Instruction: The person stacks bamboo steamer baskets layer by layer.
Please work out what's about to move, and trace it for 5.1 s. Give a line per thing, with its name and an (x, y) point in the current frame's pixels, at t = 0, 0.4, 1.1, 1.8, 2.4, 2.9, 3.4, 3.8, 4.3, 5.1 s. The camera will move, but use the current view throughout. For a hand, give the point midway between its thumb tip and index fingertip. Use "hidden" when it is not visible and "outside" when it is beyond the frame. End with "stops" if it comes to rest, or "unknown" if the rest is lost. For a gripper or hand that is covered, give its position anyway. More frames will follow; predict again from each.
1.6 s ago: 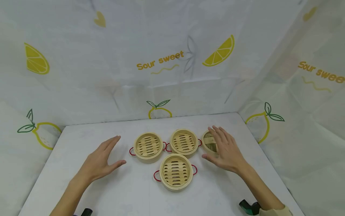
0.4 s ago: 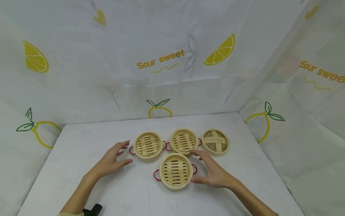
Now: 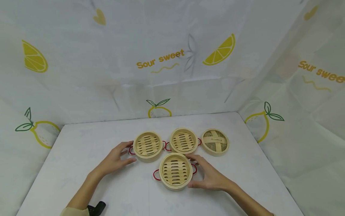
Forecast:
bamboo steamer basket with red handles: (176, 171) (176, 171) (175, 171) (173, 172) (172, 173) (169, 172) (166, 170) (166, 165) (164, 161) (160, 154)
right hand: (190, 171) (189, 171) (184, 173) (180, 173) (179, 173) (177, 172) (175, 170) (173, 166) (172, 161) (169, 155)

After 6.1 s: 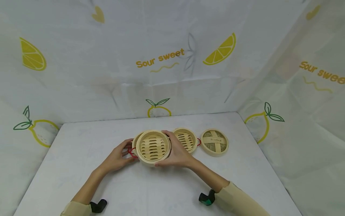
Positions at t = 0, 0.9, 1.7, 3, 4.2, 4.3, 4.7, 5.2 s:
bamboo steamer basket with red handles: (154, 147) (150, 143) (147, 141) stops
right hand: (162, 148) (157, 144) (155, 141) (154, 139) (155, 137) (156, 137) (164, 136) (177, 135)

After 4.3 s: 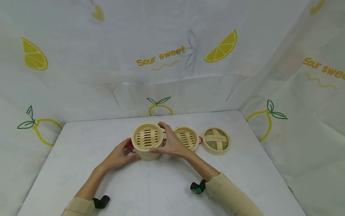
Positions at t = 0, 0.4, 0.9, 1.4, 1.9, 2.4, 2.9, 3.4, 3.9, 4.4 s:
right hand: (157, 136) (165, 134) (178, 133) (185, 136) unknown

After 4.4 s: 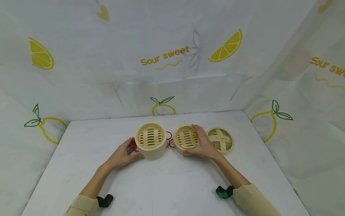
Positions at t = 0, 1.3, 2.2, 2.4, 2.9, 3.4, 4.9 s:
bamboo steamer basket with red handles: (187, 139) (191, 135) (192, 131) (192, 129) (191, 127) (190, 126) (181, 127)
right hand: (192, 138) (196, 134) (198, 130) (198, 129) (196, 128) (195, 127) (186, 127)

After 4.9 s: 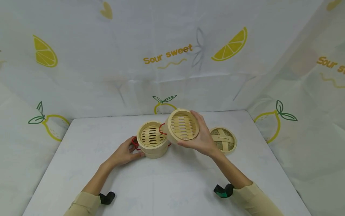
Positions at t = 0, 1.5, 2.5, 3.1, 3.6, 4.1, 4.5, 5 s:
bamboo steamer basket with red handles: (183, 126) (172, 125) (164, 124) (159, 126) (156, 127) (154, 128) stops
right hand: (188, 127) (177, 125) (170, 124) (164, 126) (161, 127) (159, 128) stops

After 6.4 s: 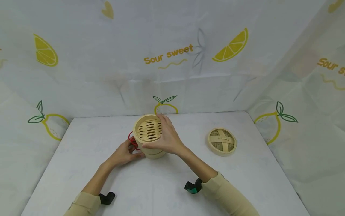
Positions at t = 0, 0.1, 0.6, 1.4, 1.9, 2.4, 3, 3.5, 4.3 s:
right hand: (153, 129) (153, 129) (154, 129) (159, 130) (173, 130) (181, 134) (195, 137) (207, 138) (220, 139)

